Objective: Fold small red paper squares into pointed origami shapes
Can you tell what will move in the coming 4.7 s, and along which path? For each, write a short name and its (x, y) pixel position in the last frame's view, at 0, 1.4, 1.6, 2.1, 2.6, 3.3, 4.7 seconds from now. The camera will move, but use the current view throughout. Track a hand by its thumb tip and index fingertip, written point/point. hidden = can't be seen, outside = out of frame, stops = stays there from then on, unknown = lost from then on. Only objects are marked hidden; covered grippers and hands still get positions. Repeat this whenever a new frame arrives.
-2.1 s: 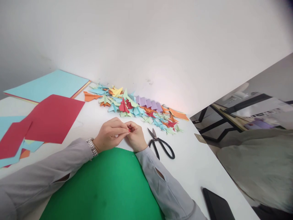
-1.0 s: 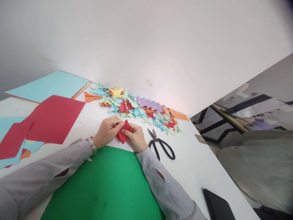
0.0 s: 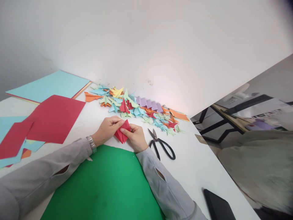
right hand: (120, 129)/(121, 129) (119, 128)/(120, 132) (120, 128)/(120, 133) (118, 129)/(120, 134) (117, 130)/(120, 135) (119, 129)/(120, 132) (128, 121)/(126, 129)

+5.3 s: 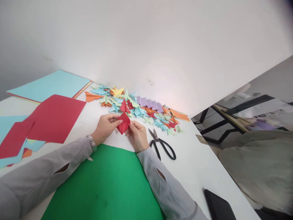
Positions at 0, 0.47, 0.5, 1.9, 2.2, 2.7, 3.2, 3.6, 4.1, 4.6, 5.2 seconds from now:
small folded red origami paper: (123, 123) (122, 124) (122, 125) (121, 125) (121, 125) (122, 127) (123, 130) (125, 130) (125, 132) (126, 130) (122, 130)
left hand: (125, 121)/(123, 118) (127, 124)/(125, 121) (127, 123)/(124, 121) (123, 120)/(125, 120) (126, 125)/(125, 120) (129, 126)/(127, 125) (123, 125)/(127, 123) (123, 125)/(125, 124) (124, 125)/(124, 124) (119, 118)/(120, 118) (126, 122)/(122, 126)
right hand: (129, 121)/(125, 124) (127, 122)/(124, 124) (127, 121)/(124, 124) (124, 125)/(125, 125) (124, 125)/(125, 125) (125, 126)/(127, 127) (125, 128)/(127, 129) (126, 128)/(127, 127) (126, 129)/(124, 126) (127, 128)/(126, 125) (123, 127)/(123, 124)

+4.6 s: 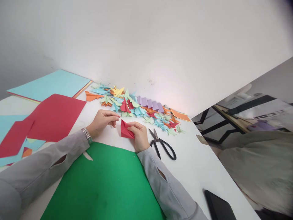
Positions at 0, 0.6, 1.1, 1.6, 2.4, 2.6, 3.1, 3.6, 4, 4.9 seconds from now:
small folded red origami paper: (126, 130) (122, 129) (122, 129) (122, 130) (121, 128) (121, 129) (121, 129) (124, 125) stops
left hand: (119, 118)/(120, 118) (126, 122)/(122, 125) (124, 121)/(122, 125) (126, 119)/(118, 127) (122, 116)/(121, 124) (118, 110)/(122, 119) (124, 116)/(118, 127) (126, 123)/(125, 125) stops
right hand: (127, 127)/(127, 125) (123, 127)/(123, 124) (123, 126)/(123, 124) (123, 125)/(123, 124) (123, 125)/(123, 124) (123, 125)/(123, 125) (123, 125)/(123, 125) (126, 122)/(126, 125) (122, 125)/(122, 132) (117, 132)/(120, 129)

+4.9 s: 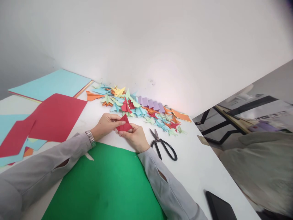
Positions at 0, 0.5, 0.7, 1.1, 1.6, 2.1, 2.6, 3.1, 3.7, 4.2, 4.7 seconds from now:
left hand: (128, 123)/(125, 125) (128, 126)/(124, 125) (128, 125)/(124, 126) (128, 127)/(126, 125) (128, 123)/(123, 125) (127, 124)/(123, 126) (125, 117)/(119, 126) (126, 118)/(124, 125) (128, 121)/(119, 126) (128, 124)/(124, 126) (127, 119)/(121, 126)

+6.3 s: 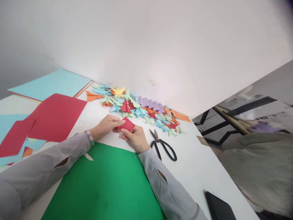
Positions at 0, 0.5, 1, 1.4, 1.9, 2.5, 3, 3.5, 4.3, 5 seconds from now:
small folded red origami paper: (127, 124) (127, 123) (128, 124) (128, 124) (122, 125) (121, 127) (120, 131) (121, 133) (119, 125) (123, 121)
left hand: (128, 121)/(121, 130) (128, 122)/(119, 129) (128, 123)/(120, 132) (127, 123)/(119, 129) (127, 126)/(119, 129) (127, 122)/(118, 128) (127, 126)/(125, 128) (128, 126)/(122, 129) (124, 116)/(118, 121) (127, 121)/(121, 123)

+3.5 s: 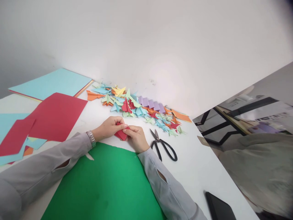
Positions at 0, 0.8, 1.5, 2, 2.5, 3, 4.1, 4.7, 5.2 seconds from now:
small folded red origami paper: (121, 133) (119, 125) (123, 121) (125, 122) (127, 119) (124, 117) (126, 121) (124, 124) (126, 124)
left hand: (129, 126)/(122, 129) (125, 116)/(118, 121) (127, 121)/(121, 123) (128, 124)/(121, 126) (124, 115)/(121, 117) (127, 120)/(124, 116) (128, 118)/(128, 114) (127, 120)/(128, 118) (126, 119)/(127, 117)
right hand: (123, 130)/(123, 136) (121, 128)/(122, 135) (123, 126)/(124, 133) (124, 126)/(123, 129) (127, 122)/(126, 130) (124, 126)/(122, 118) (129, 118)/(129, 115) (128, 121)/(128, 119) (131, 121)/(130, 118)

